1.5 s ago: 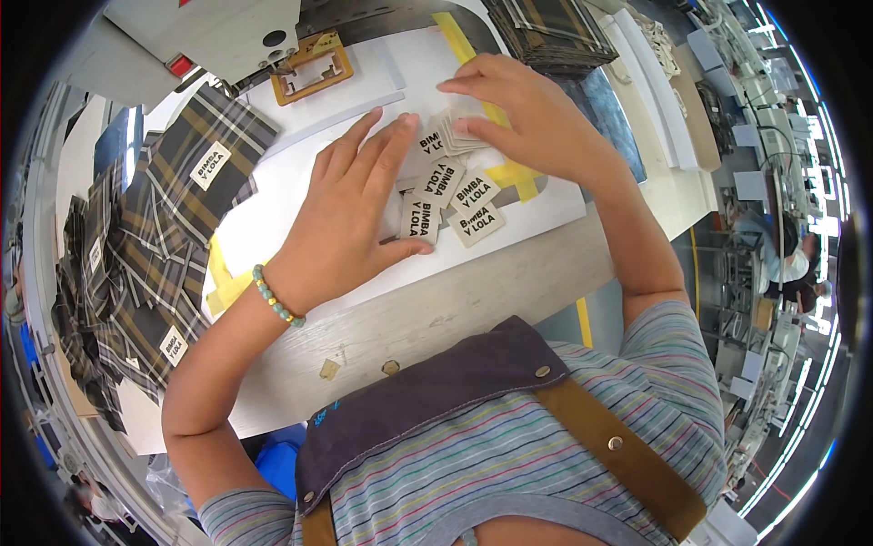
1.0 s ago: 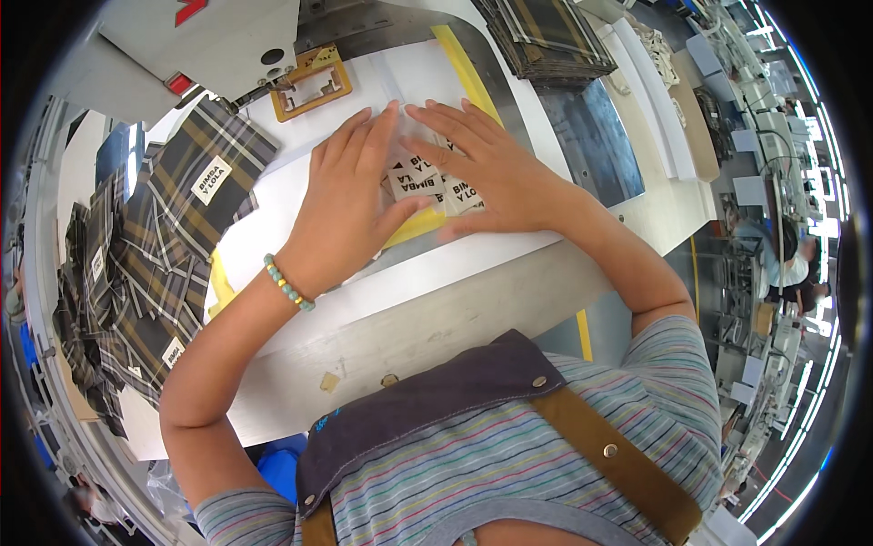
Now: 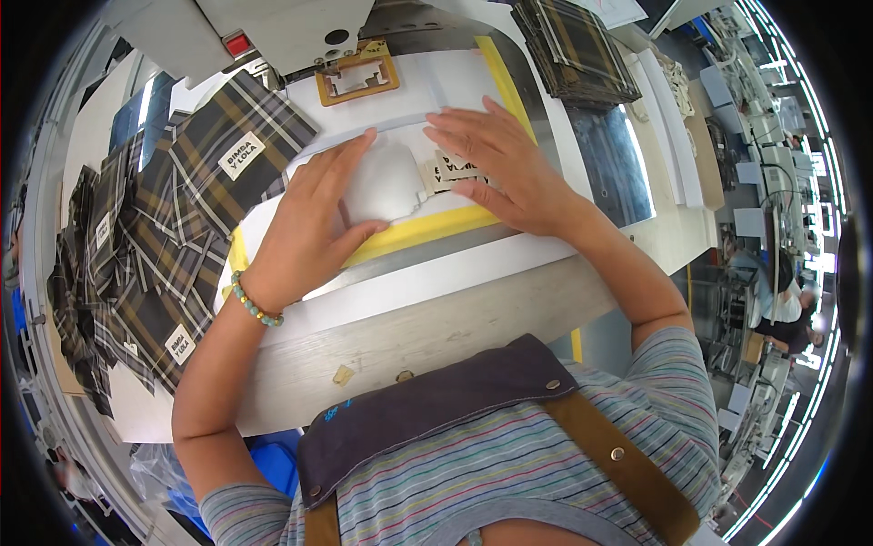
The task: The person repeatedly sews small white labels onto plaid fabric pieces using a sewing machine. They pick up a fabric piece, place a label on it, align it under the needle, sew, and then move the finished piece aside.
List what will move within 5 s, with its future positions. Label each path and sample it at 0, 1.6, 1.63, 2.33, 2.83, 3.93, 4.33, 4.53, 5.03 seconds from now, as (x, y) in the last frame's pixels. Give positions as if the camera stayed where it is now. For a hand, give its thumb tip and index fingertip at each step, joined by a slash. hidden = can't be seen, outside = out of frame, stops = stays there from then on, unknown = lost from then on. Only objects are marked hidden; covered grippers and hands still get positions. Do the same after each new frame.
pile of white printed labels: (457, 169) (477, 152) stops
plaid fabric piece with label: (237, 154) (232, 138) stops
thin white backing sheet: hidden (370, 153) (374, 149) (379, 94) (363, 91) (361, 91) (361, 90) (360, 85) (353, 85)
left hand: (375, 232)/(374, 135) (249, 181)/(240, 110) (249, 181)/(240, 110) (365, 201)/(371, 134) (368, 203)/(355, 132) (386, 176)/(366, 102) (387, 174)/(364, 100) (383, 174)/(360, 100) (413, 245)/(411, 156)
right hand: (450, 191)/(429, 134) (394, 153)/(392, 147) (399, 147)/(399, 142) (404, 70)/(393, 68) (399, 154)/(384, 111) (389, 149)/(385, 110) (388, 148)/(385, 109) (419, 120)/(418, 86) (569, 69)/(567, 58)

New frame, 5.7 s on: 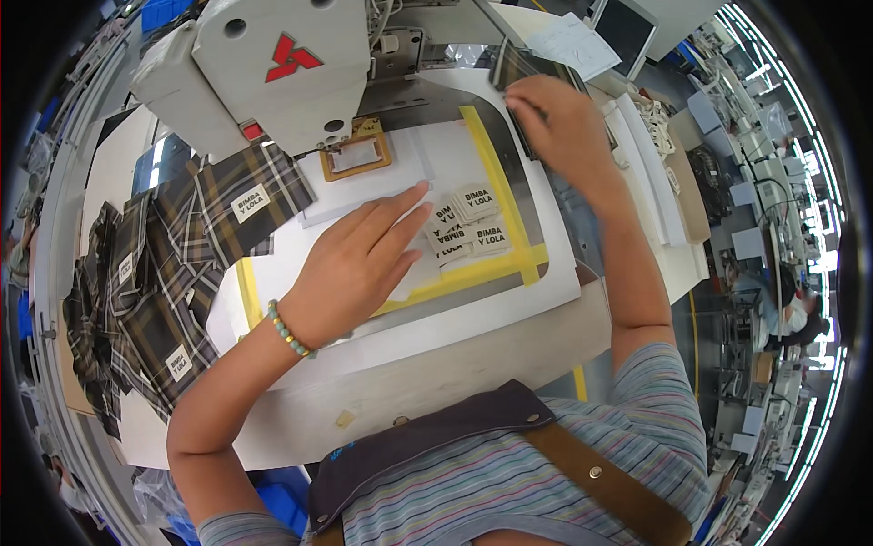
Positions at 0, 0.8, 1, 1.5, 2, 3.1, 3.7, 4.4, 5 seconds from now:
plaid fabric piece: (529, 85) (417, 141) (374, 157) (355, 168) stops
left hand: (406, 258)/(428, 207) (380, 202)/(389, 194) (338, 218)/(348, 204) (252, 222)/(240, 178) (241, 229)/(239, 177) (304, 252)/(310, 221) (305, 252)/(309, 224) (302, 256)/(310, 228) (297, 245)/(305, 225)
right hand: (513, 102)/(511, 97) (481, 177)/(473, 170) (441, 182)/(434, 176) (425, 202)/(418, 167) (424, 209)/(412, 171) (439, 213)/(422, 178) (438, 214)/(419, 180) (437, 219)/(428, 186) (470, 204)/(457, 182)

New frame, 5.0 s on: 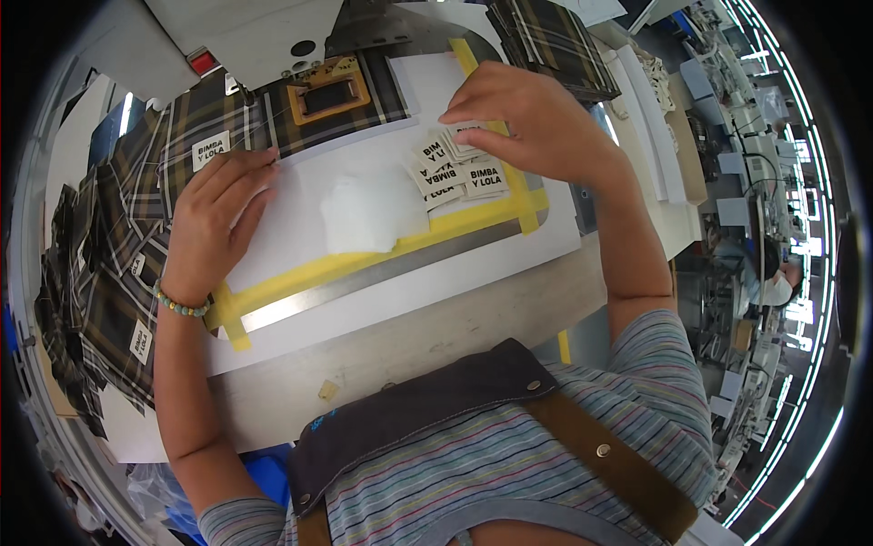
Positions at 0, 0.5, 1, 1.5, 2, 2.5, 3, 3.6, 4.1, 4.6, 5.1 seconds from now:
white BIMBA Y LOLA label: (464, 136) (443, 126) (360, 132) (357, 130) (365, 106) (333, 97) stops
left hand: (261, 196)/(270, 171) (290, 179)/(301, 156) (342, 128)/(335, 130) (336, 132)/(330, 124) (319, 139)/(315, 125) (338, 164)/(339, 123) (335, 162)/(328, 116) (339, 167)/(332, 114) (338, 161)/(326, 112) (336, 160)/(325, 106) (340, 160)/(324, 102)
right hand: (464, 141)/(450, 115) (427, 146)/(425, 132) (361, 117)/(350, 97) (371, 119)/(363, 114) (381, 97)/(376, 90) (344, 79)/(342, 75) (348, 82)/(343, 78) (349, 82)/(347, 79) (348, 82)/(345, 80) (361, 78)/(348, 76) (377, 91)/(360, 92)

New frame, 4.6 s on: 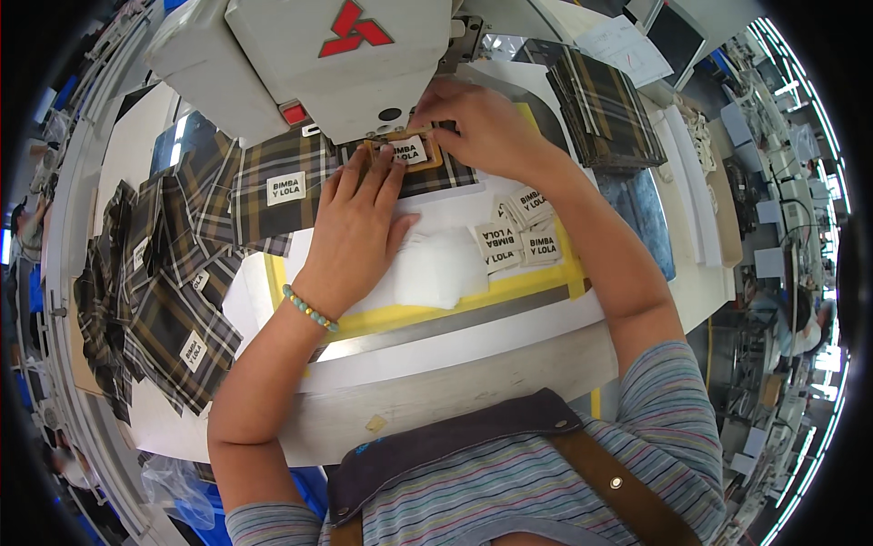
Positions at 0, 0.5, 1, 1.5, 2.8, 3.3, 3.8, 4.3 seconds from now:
left hand: (405, 214)/(398, 161) (409, 214)/(398, 157) (407, 212)/(395, 159) (370, 208)/(360, 166) (359, 222)/(358, 174) (333, 218)/(333, 178) (322, 214)/(333, 195) (390, 196)/(402, 156)
right hand: (432, 137)/(420, 133) (446, 152)/(430, 150) (441, 158)/(416, 156) (426, 169)/(397, 165) (421, 166)/(394, 165) (425, 146)/(392, 146) (486, 110)/(465, 99) (502, 114)/(485, 104)

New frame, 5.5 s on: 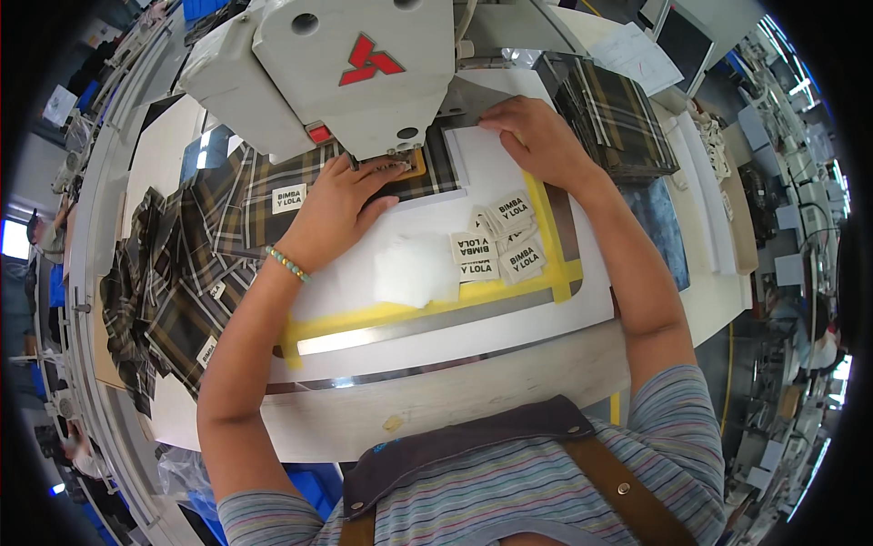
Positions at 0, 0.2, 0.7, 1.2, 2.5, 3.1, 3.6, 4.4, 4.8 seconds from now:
plaid fabric piece: (397, 168) (397, 168) (397, 168) (400, 175) (318, 278) (330, 289) (351, 289) (360, 285) (360, 284)
white BIMBA Y LOLA label: (397, 166) (397, 166) (397, 166) (397, 166) (337, 258) (358, 272) (375, 255) (381, 252) (381, 251)
left hand: (388, 204)/(400, 168) (377, 202)/(386, 164) (338, 214)/(337, 186) (359, 209)/(352, 182) (323, 293)/(334, 267) (357, 248)/(349, 206) (362, 246)/(358, 220) (368, 247)/(366, 211) (367, 248)/(365, 214)
right hand: (506, 133)/(486, 125) (504, 135)/(486, 129) (457, 182)/(446, 168) (470, 200)/(485, 190) (442, 226)/(435, 218) (394, 237)/(396, 231) (394, 236)/(391, 227) (383, 240)/(388, 230) (386, 237)/(388, 233)

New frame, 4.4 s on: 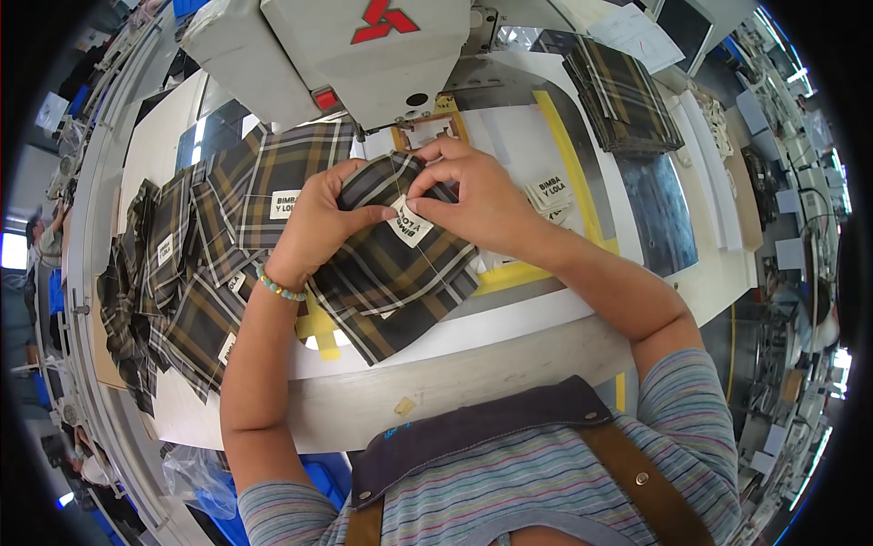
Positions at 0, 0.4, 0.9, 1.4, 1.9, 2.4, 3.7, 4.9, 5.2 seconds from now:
plaid fabric piece: (393, 255) (392, 255) (397, 254) (400, 251) (403, 247) (404, 251) (272, 193) (279, 194) (279, 194)
white BIMBA Y LOLA label: (409, 222) (409, 223) (408, 223) (406, 215) (403, 210) (407, 215) (286, 188) (296, 185) (296, 185)
thin white backing sheet: hidden hidden hidden hidden hidden hidden hidden (453, 221) (479, 140)
left hand: (393, 219)/(389, 183) (391, 221)/(388, 186) (397, 192)/(393, 188) (393, 182)/(391, 177) (396, 182)/(390, 178) (393, 180)/(387, 179) (293, 215)/(270, 171) (414, 202)/(425, 188) (408, 201)/(417, 187)
right hand: (410, 211)/(414, 201) (412, 209)/(413, 205) (409, 211)/(419, 206) (410, 206)/(412, 201) (409, 202)/(411, 196) (414, 205)/(416, 202) (735, 510)/(710, 516) (487, 217)/(482, 212) (516, 144)/(514, 142)

